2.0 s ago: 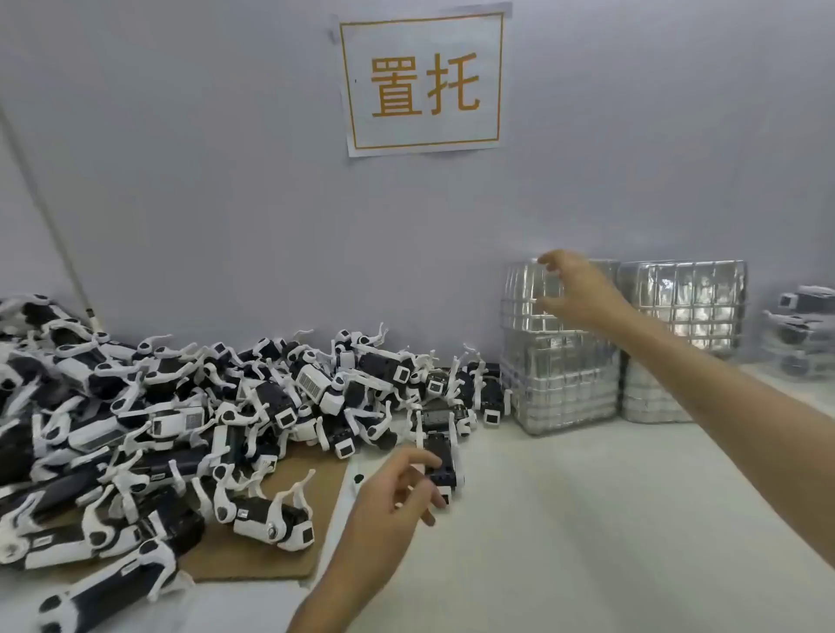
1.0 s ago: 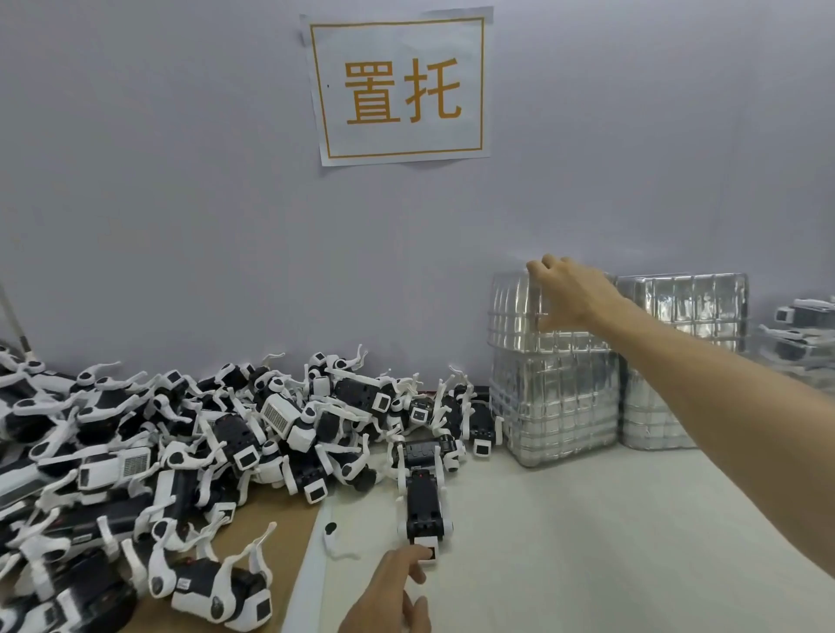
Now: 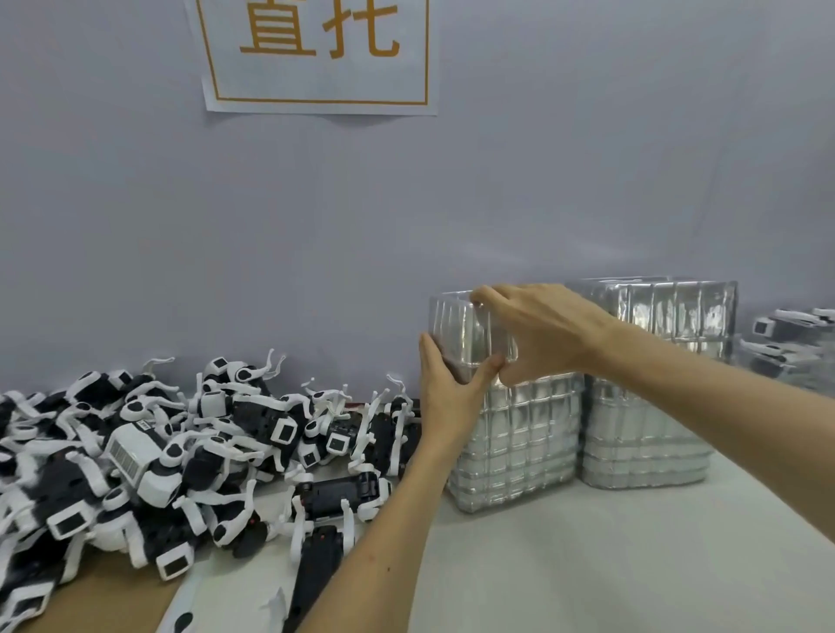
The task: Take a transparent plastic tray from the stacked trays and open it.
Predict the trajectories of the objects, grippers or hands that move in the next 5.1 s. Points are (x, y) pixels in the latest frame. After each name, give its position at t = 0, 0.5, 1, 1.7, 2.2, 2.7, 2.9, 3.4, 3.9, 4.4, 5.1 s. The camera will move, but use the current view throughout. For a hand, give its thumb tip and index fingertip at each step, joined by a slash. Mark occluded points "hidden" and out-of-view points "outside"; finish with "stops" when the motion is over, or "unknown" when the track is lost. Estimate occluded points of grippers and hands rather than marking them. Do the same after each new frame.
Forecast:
clear plastic tray: (476, 333) (499, 158) (459, 528) outside outside outside outside outside outside outside outside
left hand: (507, 349)/(433, 324) (500, 350)/(438, 343) outside/(449, 594) outside outside outside outside outside outside outside outside
right hand: (496, 366)/(478, 299) (516, 213)/(523, 108) (382, 531)/(454, 391) outside/(378, 599) outside/(399, 602) outside/(407, 589) outside/(387, 610) outside outside/(367, 629) outside outside/(588, 506)

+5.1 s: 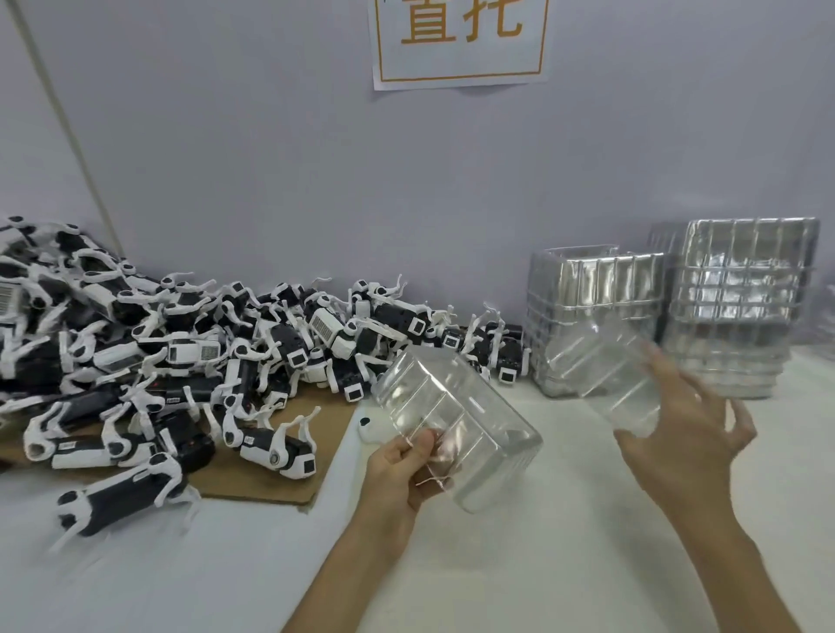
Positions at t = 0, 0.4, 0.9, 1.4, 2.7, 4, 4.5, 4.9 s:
clear plastic tray: (457, 426) (458, 432) (468, 430) (451, 422) (468, 421) (454, 426) (456, 419) (468, 400)
clear plastic tray: (604, 369) (625, 425) (630, 425) (627, 341) (595, 265) stops
left hand: (432, 435)/(444, 436) (443, 442)/(447, 447) (448, 452)/(460, 443) (434, 461)/(442, 447) (474, 428)/(495, 420) (468, 434)/(487, 425) (474, 445)/(484, 419) (460, 442)/(475, 433)
right hand: (623, 442)/(644, 358) (614, 413)/(604, 387) (596, 451)/(597, 399) (617, 378)/(627, 350) (509, 419)/(500, 398) (508, 420)/(493, 398) (487, 439)/(484, 404) (537, 412)/(533, 378)

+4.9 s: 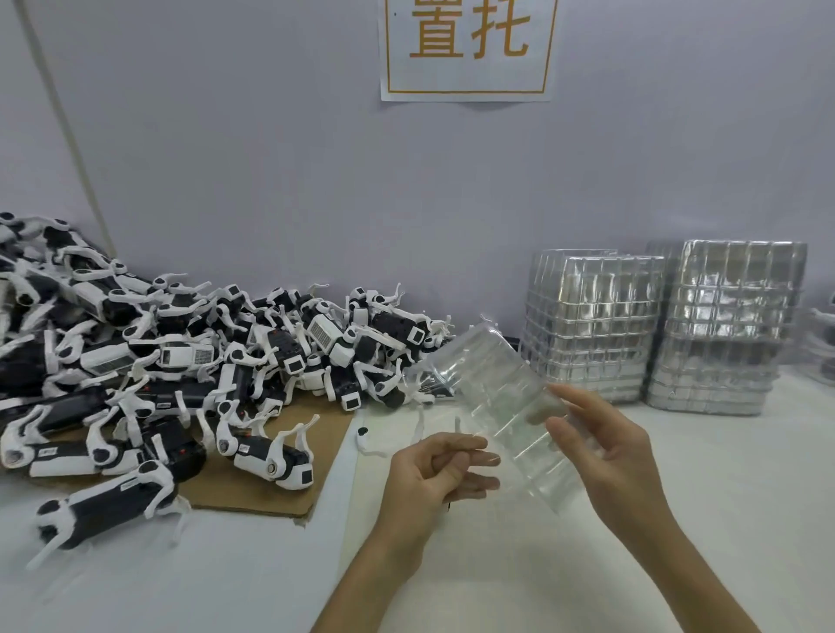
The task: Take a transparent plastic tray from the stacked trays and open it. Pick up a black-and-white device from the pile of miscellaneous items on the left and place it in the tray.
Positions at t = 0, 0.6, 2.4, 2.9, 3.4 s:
clear plastic tray: (476, 411) (382, 393) hidden hidden hidden
clear plastic tray: (511, 415) (693, 342) (499, 438) stops
left hand: (467, 454)/(483, 445) (350, 425)/(351, 415) unknown
right hand: (548, 424)/(543, 390) (707, 374)/(723, 349) unknown

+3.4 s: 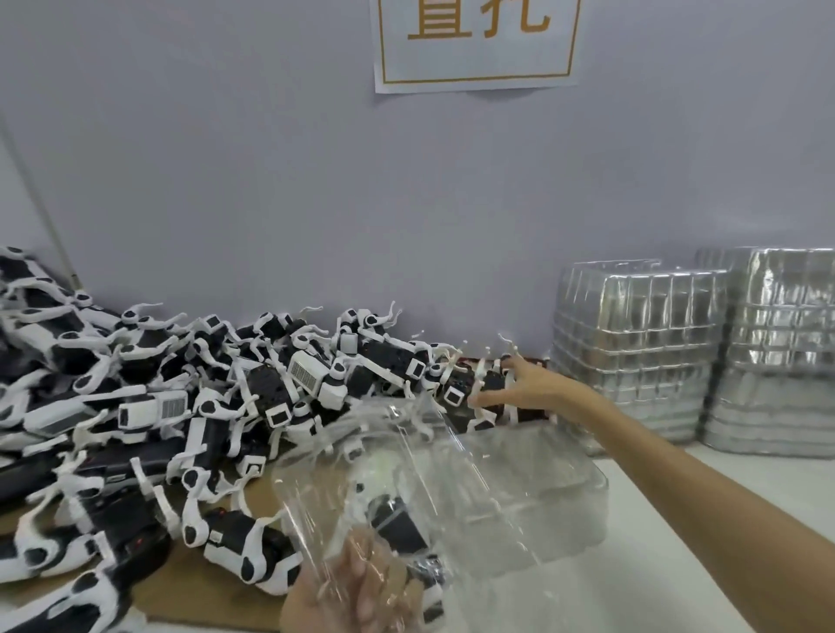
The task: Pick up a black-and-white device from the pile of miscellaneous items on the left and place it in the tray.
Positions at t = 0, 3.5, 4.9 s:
clear plastic tray: hidden (380, 527) (689, 618)
clear plastic tray: (528, 493) (489, 411) (525, 472)
black-and-white robot dog toy: (420, 574) (420, 574) (426, 557)

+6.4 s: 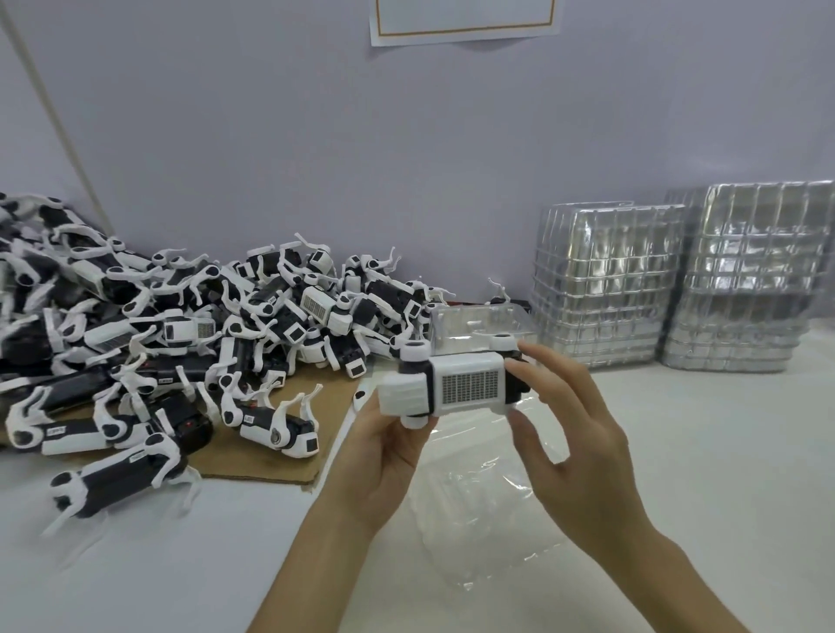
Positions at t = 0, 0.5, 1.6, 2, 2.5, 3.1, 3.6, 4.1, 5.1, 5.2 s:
clear plastic tray: (485, 496) (485, 496) (485, 496) (502, 486) (491, 486) (505, 478) (503, 471) (495, 420) (504, 463) (501, 461)
black-and-white robot dog toy: (453, 384) (479, 385) (514, 421) (498, 421) (497, 439) (501, 437) (502, 440) (488, 404) (499, 442) (499, 440)
left hand: (418, 398)/(430, 365) (433, 388)/(447, 368) (429, 423)/(446, 420) (426, 422)/(448, 416) (437, 418)/(457, 425) (448, 436)/(442, 412) (445, 434)/(438, 429) (470, 416)/(430, 379) (436, 417)/(427, 401) (438, 416)/(432, 401)
right hand: (513, 408)/(516, 353) (509, 413)/(532, 347) (524, 417)/(536, 384) (516, 405)/(530, 395) (511, 425)/(518, 424) (523, 426)/(528, 409) (557, 395)/(559, 392) (540, 400)/(549, 353) (527, 411)/(514, 386) (506, 440)/(502, 445)

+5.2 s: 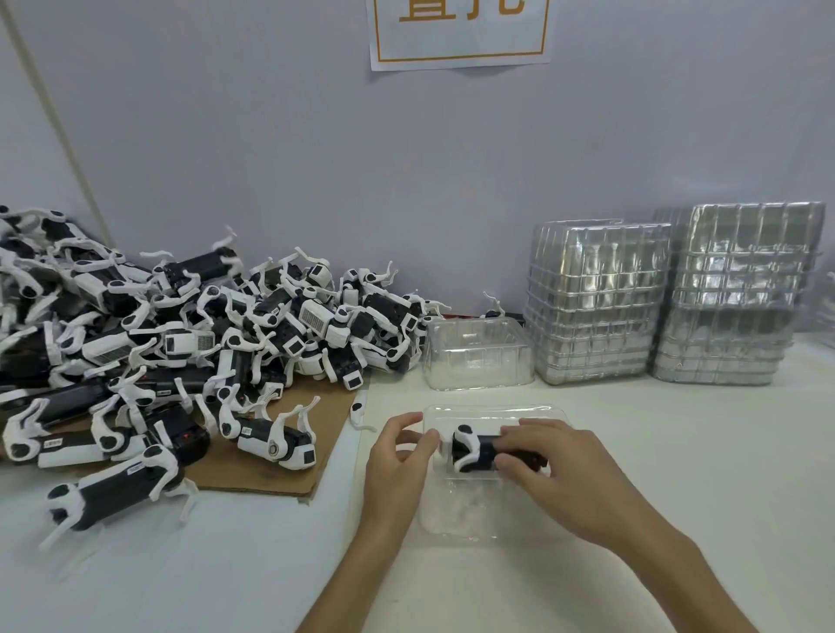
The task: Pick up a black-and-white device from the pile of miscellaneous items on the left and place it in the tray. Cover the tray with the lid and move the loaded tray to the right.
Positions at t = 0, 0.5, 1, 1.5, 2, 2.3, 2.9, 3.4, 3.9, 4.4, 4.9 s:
clear plastic tray: (496, 472) (603, 474) (603, 474) hidden hidden hidden hidden hidden hidden hidden hidden
clear plastic tray: (478, 352) (478, 352) (478, 352) (478, 352) (468, 357) (456, 363) (458, 401) (459, 401) (453, 400) (459, 402) (564, 330)
black-and-white robot dog toy: (493, 452) (595, 451) (595, 451) hidden hidden hidden hidden hidden hidden hidden hidden
left hand: (433, 427)/(428, 413) (428, 431)/(447, 425) (398, 436)/(416, 430) (418, 452)/(440, 454) (414, 449)/(435, 451) (430, 433)/(444, 441) (448, 437)/(458, 439) (454, 435)/(454, 446) (457, 431)/(430, 461) (466, 437)/(434, 462) (369, 402)/(378, 390)
right hand: (500, 451)/(496, 456) (459, 441)/(464, 392) (695, 430)/(694, 411) (502, 441)/(491, 425) (484, 372)/(487, 351) (471, 375)/(484, 376) (480, 433)/(472, 426) (474, 438)/(467, 425) (482, 429)/(471, 420) (497, 416)/(486, 414) (564, 372)/(562, 361)

